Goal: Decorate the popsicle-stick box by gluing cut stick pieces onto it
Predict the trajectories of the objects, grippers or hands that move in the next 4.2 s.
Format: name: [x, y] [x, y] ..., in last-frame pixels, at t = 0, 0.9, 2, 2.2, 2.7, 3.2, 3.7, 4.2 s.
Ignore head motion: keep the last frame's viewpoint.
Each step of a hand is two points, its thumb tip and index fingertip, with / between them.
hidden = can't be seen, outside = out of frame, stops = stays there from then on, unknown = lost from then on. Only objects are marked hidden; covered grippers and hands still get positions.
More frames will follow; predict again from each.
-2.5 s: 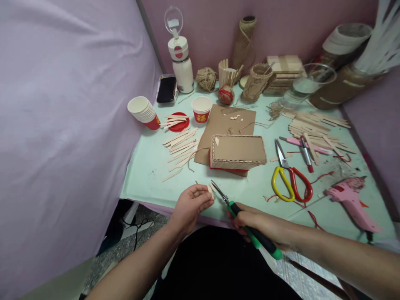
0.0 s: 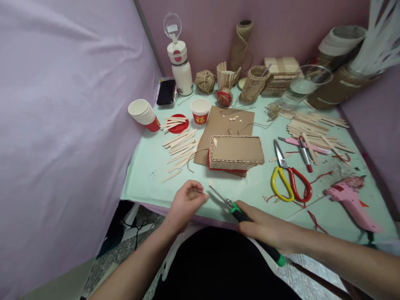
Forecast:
green-handled pruning shears: [241, 216] [247, 193] stops
small pointed stick piece: hidden hidden [226, 143] [224, 136] [217, 136] stops
left hand: [208, 194]/[201, 189] [206, 178]/[208, 183] [221, 150]/[214, 147] [212, 153]/[213, 144] [217, 156]/[217, 140] stops
right hand: [240, 224]/[240, 220] [244, 199]/[246, 180] [233, 148]/[224, 141] [229, 141]/[224, 138] [223, 140]/[217, 136] [223, 146]/[215, 137] [222, 143]/[216, 138] [222, 140]/[216, 139]

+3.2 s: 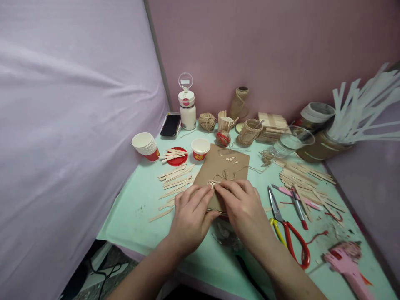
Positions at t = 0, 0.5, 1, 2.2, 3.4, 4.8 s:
small pointed stick piece: [214, 184] [214, 184] [213, 184] [215, 186] [230, 193] [234, 200]
left hand: [215, 208]/[215, 190] [215, 208]/[216, 191] [215, 207]/[215, 191] [217, 203]/[215, 197] [214, 191]/[205, 190] [194, 236]/[198, 235]
right hand: [221, 196]/[213, 185] [220, 194]/[214, 187] [220, 190]/[214, 187] [223, 190]/[219, 189] [237, 196]/[231, 197] [243, 207]/[237, 205]

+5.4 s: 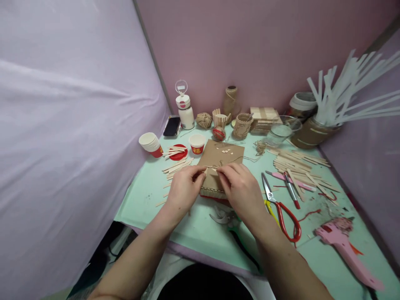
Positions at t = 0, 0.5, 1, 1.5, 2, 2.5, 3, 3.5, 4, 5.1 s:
small pointed stick piece: [215, 168] [211, 169] stops
left hand: [203, 173]/[208, 169] [199, 181]/[205, 172] [203, 187]/[206, 173] [206, 188]/[207, 173] [206, 189]/[207, 173] [205, 175]/[203, 170] [204, 174]/[205, 172] [205, 174]/[207, 173] [203, 171]/[204, 169] [211, 189]/[206, 171]
right hand: [219, 172]/[216, 173] [215, 174]/[212, 173] [213, 180]/[207, 172] [213, 180]/[204, 173] [216, 176]/[207, 171] [209, 172]/[208, 174] [212, 171]/[211, 172] [215, 170]/[216, 174] [214, 170]/[216, 174] [218, 178]/[208, 168]

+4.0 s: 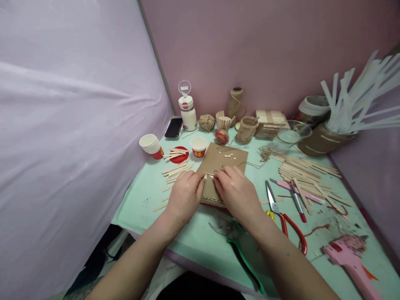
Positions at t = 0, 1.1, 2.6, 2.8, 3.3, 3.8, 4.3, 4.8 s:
left hand: [203, 178]/[205, 176] [211, 199]/[206, 178] [207, 195]/[207, 180] [208, 196]/[208, 181] [209, 197]/[208, 183] [208, 198]/[208, 183] [206, 197]/[207, 181] [190, 192]/[193, 188]
right hand: [216, 178]/[217, 182] [219, 187]/[209, 176] [218, 180]/[212, 176] [213, 181]/[209, 178] [214, 179]/[210, 177] [215, 177]/[210, 177] [217, 178]/[211, 176] [239, 176]/[232, 172]

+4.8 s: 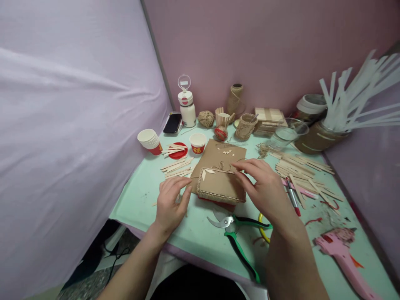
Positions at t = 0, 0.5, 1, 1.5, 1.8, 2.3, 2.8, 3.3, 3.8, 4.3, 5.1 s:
small diamond-shaped stick piece: [204, 175] [204, 175] [204, 175] [204, 175] [204, 175] [204, 175] [204, 175] [204, 175] [204, 175] [203, 173] [211, 185]
small pointed stick piece: [210, 171] [210, 171] [210, 171] [210, 171] [210, 171] [211, 173] [219, 181] [218, 181] [218, 182] [221, 172] [222, 172]
left hand: [189, 186]/[192, 182] [162, 189]/[163, 185] [173, 200]/[173, 198] [172, 198]/[175, 201] [165, 192]/[167, 193] [191, 178]/[194, 179] [198, 169]/[201, 169] [195, 171]/[194, 169] [195, 171]/[195, 168] [201, 173]/[197, 171] [199, 175]/[206, 168]
right hand: [238, 171]/[231, 166] [239, 182]/[235, 181] [230, 186]/[227, 182] [227, 184]/[224, 181] [216, 181]/[212, 176] [215, 183]/[212, 176] [224, 186]/[223, 184] [222, 186]/[221, 184] [224, 181]/[222, 186] [224, 177]/[221, 176] [227, 177]/[221, 176]

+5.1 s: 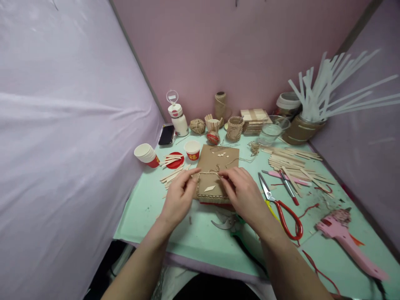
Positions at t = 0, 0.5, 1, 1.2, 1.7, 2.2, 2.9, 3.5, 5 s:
small pointed stick piece: [217, 174] [219, 173] [212, 172] [210, 173] [207, 175] [207, 175] [206, 176] stops
left hand: [197, 179]/[203, 172] [201, 173]/[198, 173] [199, 175]/[199, 174] [199, 177]/[201, 178] [201, 179]/[200, 180] [203, 186]/[204, 178] [207, 189]/[204, 178] stops
right hand: [223, 177]/[218, 177] [225, 178]/[220, 179] [217, 177]/[214, 177] [213, 175]/[211, 177] [210, 174]/[210, 178] [211, 175]/[210, 177] [221, 182]/[208, 177] [215, 181]/[206, 177] [214, 180]/[204, 177]

